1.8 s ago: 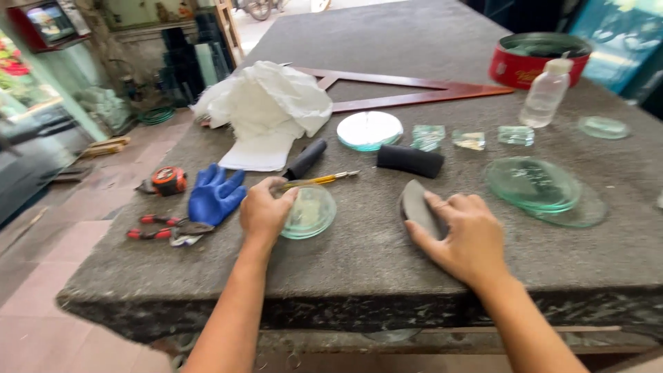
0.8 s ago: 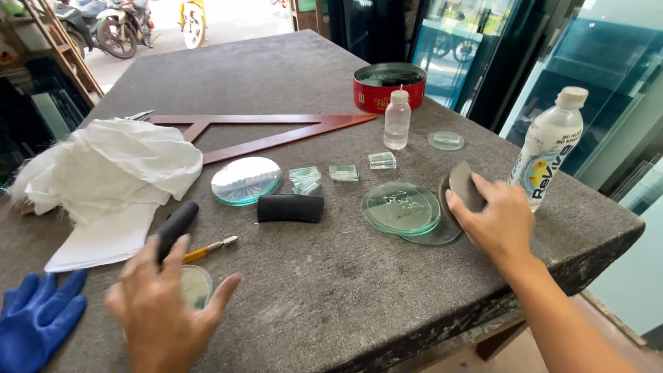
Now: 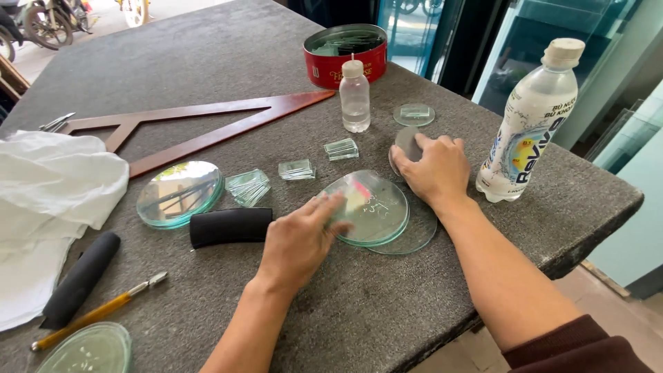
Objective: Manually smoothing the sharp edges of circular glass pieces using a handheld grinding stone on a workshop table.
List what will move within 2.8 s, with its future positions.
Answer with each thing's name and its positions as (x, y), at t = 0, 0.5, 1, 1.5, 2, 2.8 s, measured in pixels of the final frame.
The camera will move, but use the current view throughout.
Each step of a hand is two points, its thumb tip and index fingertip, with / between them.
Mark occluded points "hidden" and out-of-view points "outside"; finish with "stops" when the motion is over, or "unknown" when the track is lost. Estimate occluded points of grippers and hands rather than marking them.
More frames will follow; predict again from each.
grey grinding stone: (405, 148) (413, 135) (482, 198) (579, 332) outside outside
clear glass disc: (365, 205) (276, 225) (306, 304) stops
Revive plastic water bottle: (528, 124) (528, 124) (528, 124) (528, 124) (598, 166) outside
left hand: (353, 224)/(344, 197) (245, 231)/(258, 234) (268, 281)/(273, 290) (520, 202)/(438, 138) (630, 191)/(583, 146) outside
right hand: (390, 148)/(418, 139) (406, 139)/(423, 118) (500, 230)/(500, 172) unknown

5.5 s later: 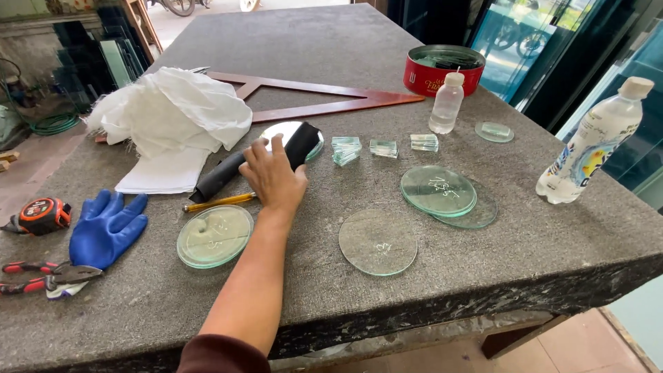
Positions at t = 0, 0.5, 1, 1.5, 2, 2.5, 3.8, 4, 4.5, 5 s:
grey grinding stone: hidden hidden hidden (344, 210) (377, 186) (372, 185) (383, 206) (371, 201) (372, 203) (395, 193)
clear glass disc: (378, 241) (382, 250) (353, 211) (342, 228) (346, 221) (350, 223) (346, 226) (341, 228) (342, 228) (351, 227)
left hand: (303, 164)/(289, 144) (399, 245)/(342, 203) (354, 200)/(339, 204) (346, 225)/(346, 210) (356, 230)/(355, 212) (357, 228)/(357, 210) (358, 224)/(350, 210) (357, 222)/(358, 198) (356, 225)/(357, 205) (353, 219)/(347, 206)

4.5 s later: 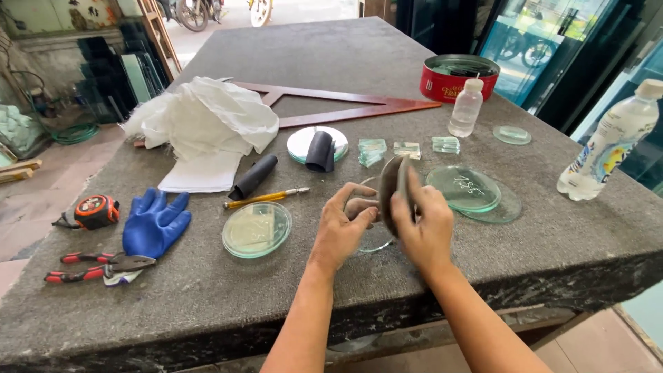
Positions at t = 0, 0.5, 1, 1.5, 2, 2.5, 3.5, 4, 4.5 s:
grey grinding stone: (397, 193) (417, 184) (412, 190) (396, 185) (388, 186) (389, 188) (401, 188) (379, 190) (388, 198)
clear glass disc: (371, 214) (380, 214) (381, 210) (370, 209) (368, 210) (369, 209) (363, 203) (363, 210) (367, 213)
left hand: (383, 212)/(384, 195) (380, 207)/(375, 195) (381, 213)/(375, 197) (371, 215)/(378, 187) (372, 209)/(373, 198) (374, 206)/(374, 197) (368, 200)/(364, 176) (359, 202)/(361, 191) (368, 202)/(363, 192)
right hand: (395, 200)/(411, 171) (406, 199)/(410, 187) (410, 193)/(418, 165) (392, 198)/(407, 169) (387, 200)/(403, 173) (389, 194)/(405, 168) (411, 177)/(417, 169) (382, 194)/(396, 172) (397, 185)/(407, 168)

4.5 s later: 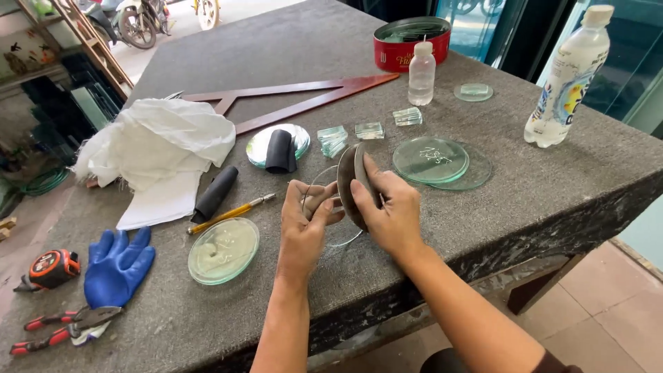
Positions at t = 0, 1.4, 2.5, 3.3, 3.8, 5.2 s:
grey grinding stone: (354, 186) (338, 187) (344, 185) (361, 166) (354, 175) (370, 166)
clear glass disc: (335, 207) (315, 206) (320, 202) (327, 199) (323, 204) (331, 195)
left hand: (333, 196)/(326, 187) (323, 194)/(321, 183) (325, 199)/(321, 171) (325, 198)/(325, 186) (323, 200)/(318, 191) (331, 194)/(327, 198)
right hand: (359, 172)/(370, 151) (341, 188)/(348, 164) (335, 186)/(349, 157) (354, 166)/(368, 144) (355, 169)/(365, 147) (360, 167)/(372, 148)

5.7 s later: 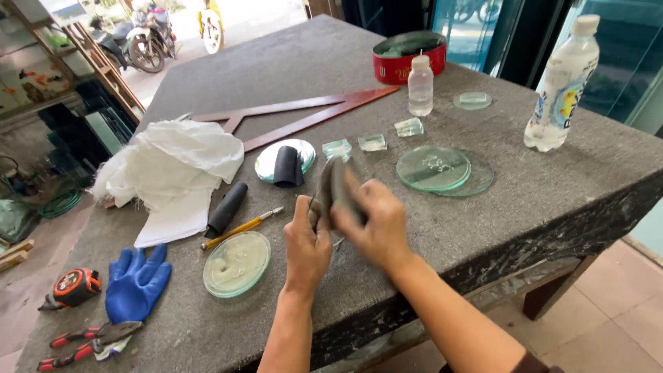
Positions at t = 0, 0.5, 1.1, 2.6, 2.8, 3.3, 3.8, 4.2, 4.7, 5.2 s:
grey grinding stone: (338, 194) (351, 198) (353, 189) (360, 202) (350, 205) (364, 195) (331, 200) (349, 195) (349, 199) (368, 192)
clear glass disc: (329, 228) (327, 218) (325, 209) (319, 224) (316, 229) (328, 211) (313, 212) (314, 218) (312, 221) (322, 218)
left hand: (327, 218)/(324, 220) (325, 214)/(321, 210) (326, 207)/(315, 196) (318, 223)/(317, 212) (323, 206)/(328, 193) (331, 204)/(329, 202) (310, 215)/(313, 204) (321, 217)/(320, 205) (319, 216)/(312, 216) (322, 211)/(315, 202)
right hand: (337, 210)/(346, 182) (352, 187)/(357, 169) (351, 196)/(365, 169) (365, 191)/(365, 174) (355, 198)/(354, 174) (358, 190)/(366, 168) (334, 212)/(343, 180) (351, 193)/(352, 167) (341, 202)/(348, 178) (370, 182)/(371, 176)

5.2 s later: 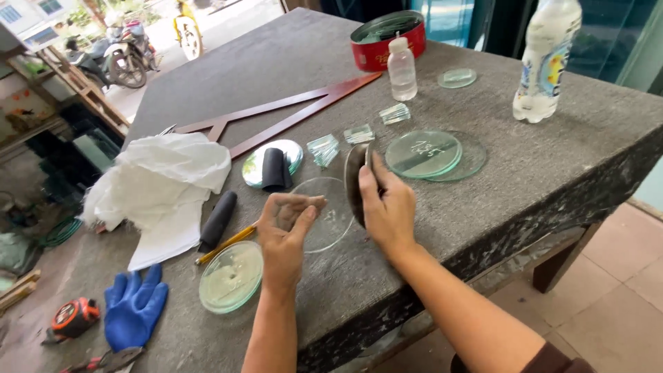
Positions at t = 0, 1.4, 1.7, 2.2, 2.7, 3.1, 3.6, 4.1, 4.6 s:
grey grinding stone: (359, 182) (335, 195) (360, 182) (330, 199) (348, 191) (329, 208) (353, 229) (385, 173) (389, 175)
clear glass disc: (316, 214) (309, 217) (312, 217) (320, 224) (320, 221) (308, 221) (325, 211) (326, 216) (353, 232)
left hand: (315, 207)/(307, 199) (310, 209)/(301, 190) (300, 204)/(294, 191) (314, 204)/(306, 186) (315, 204)/(309, 187) (296, 200)/(289, 188) (300, 200)/(297, 189) (303, 197)/(301, 184) (380, 242)/(366, 229)
right hand: (360, 172)/(362, 165) (329, 196)/(333, 170) (361, 168)/(367, 149) (326, 204)/(335, 170) (349, 179)/(353, 161) (329, 214)/(330, 180) (360, 245)/(344, 208) (387, 167)/(385, 139) (389, 165)/(391, 140)

